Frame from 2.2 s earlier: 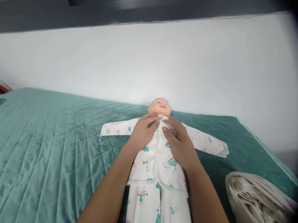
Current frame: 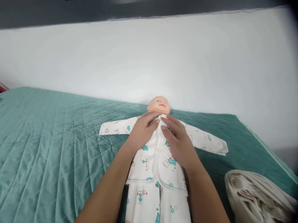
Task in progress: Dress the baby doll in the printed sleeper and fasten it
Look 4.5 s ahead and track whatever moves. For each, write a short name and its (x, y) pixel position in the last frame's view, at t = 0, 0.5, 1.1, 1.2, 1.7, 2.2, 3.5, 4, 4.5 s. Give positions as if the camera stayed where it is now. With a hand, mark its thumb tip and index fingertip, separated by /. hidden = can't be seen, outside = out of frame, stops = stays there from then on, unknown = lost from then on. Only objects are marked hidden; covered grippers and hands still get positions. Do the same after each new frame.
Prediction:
right hand: (163, 126)/(160, 119) (163, 126)/(159, 118) (163, 126)/(159, 119) (163, 126)/(159, 119) (163, 127)/(158, 120) (164, 125)/(162, 122) (163, 126)/(162, 120) (164, 125)/(164, 118) (167, 127)/(166, 128)

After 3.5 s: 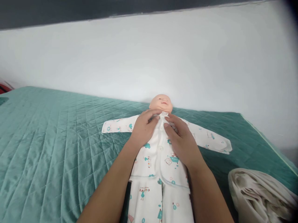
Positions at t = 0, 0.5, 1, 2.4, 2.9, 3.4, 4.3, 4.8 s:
left hand: (158, 117)/(164, 113) (158, 116)/(162, 119) (161, 122)/(165, 124) (161, 131)/(159, 132) (160, 130)/(157, 132) (158, 131)/(157, 132) (165, 137)/(162, 139) (161, 152)/(157, 152)
right hand: (166, 123)/(164, 118) (166, 123)/(166, 116) (170, 125)/(169, 126) (168, 140)/(163, 131) (167, 139)/(163, 131) (166, 140)/(162, 132) (172, 139)/(171, 139) (164, 151)/(163, 151)

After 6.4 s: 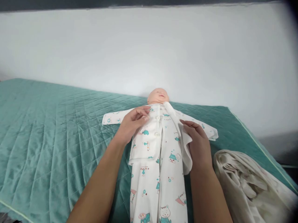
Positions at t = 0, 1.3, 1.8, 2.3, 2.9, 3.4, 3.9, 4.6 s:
white printed baby shirt: (151, 133) (143, 132) (130, 123) (180, 115) (176, 116) (183, 131) (182, 131) (184, 128)
left hand: (150, 118)/(147, 118) (151, 118)/(147, 113) (123, 111)/(117, 110) (141, 114)/(142, 110) (136, 112)/(137, 110) (133, 110)/(133, 110) (132, 114)/(134, 109) (127, 115)/(132, 109)
right hand: (184, 124)/(185, 124) (177, 123)/(177, 121) (187, 125)/(188, 122) (180, 123)/(183, 117) (183, 121)/(178, 114) (191, 121)/(185, 114) (187, 117)/(183, 115) (192, 117)/(191, 114)

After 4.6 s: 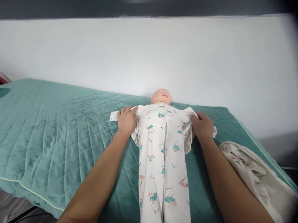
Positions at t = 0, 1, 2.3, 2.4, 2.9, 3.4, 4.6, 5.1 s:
white printed baby shirt: (186, 125) (185, 116) (142, 131) (142, 133) (142, 133) (140, 133) (136, 136) (136, 136)
baby doll: (161, 105) (161, 102) (172, 104) (170, 104) (167, 107) stops
left hand: (133, 113)/(137, 107) (134, 111)/(138, 107) (130, 115)/(133, 110) (133, 115)/(134, 110) (141, 115)/(139, 106) stops
right hand: (194, 116)/(192, 113) (139, 114)/(140, 111) (150, 109)/(150, 105) (148, 111)/(147, 106) (159, 105)/(162, 103) (179, 137)/(179, 128) (192, 153)/(192, 145) (196, 155)/(193, 148)

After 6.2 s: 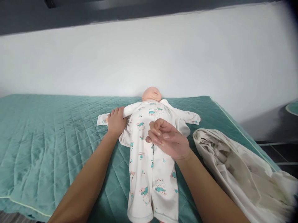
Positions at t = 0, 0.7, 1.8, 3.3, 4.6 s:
white printed baby shirt: (125, 135) (176, 113) (188, 128) (187, 128) (183, 124)
baby doll: (152, 103) (152, 103) (149, 104) (139, 100) (142, 102)
left hand: (125, 116)/(125, 109) (120, 117)/(119, 108) (170, 117)/(171, 112) (163, 103)/(167, 100) (163, 109)/(162, 106)
right hand: (162, 135)/(160, 131) (171, 114)/(173, 108) (179, 112)/(177, 106) (187, 111)/(185, 110) (174, 111)/(173, 105)

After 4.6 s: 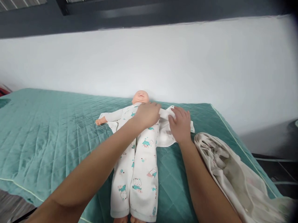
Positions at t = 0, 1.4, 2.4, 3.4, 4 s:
white printed baby shirt: (165, 129) (143, 130) stops
white printed baby pants: (137, 164) (137, 164) (136, 165) (136, 169) (135, 170)
left hand: (158, 113)/(159, 110) (131, 111)/(131, 107) (135, 117)/(132, 116) (129, 123)/(133, 121) (126, 124)/(132, 120)
right hand: (171, 116)/(170, 110) (170, 122)/(169, 111) (136, 122)/(144, 113) (143, 126)/(149, 130) (144, 132)/(151, 139)

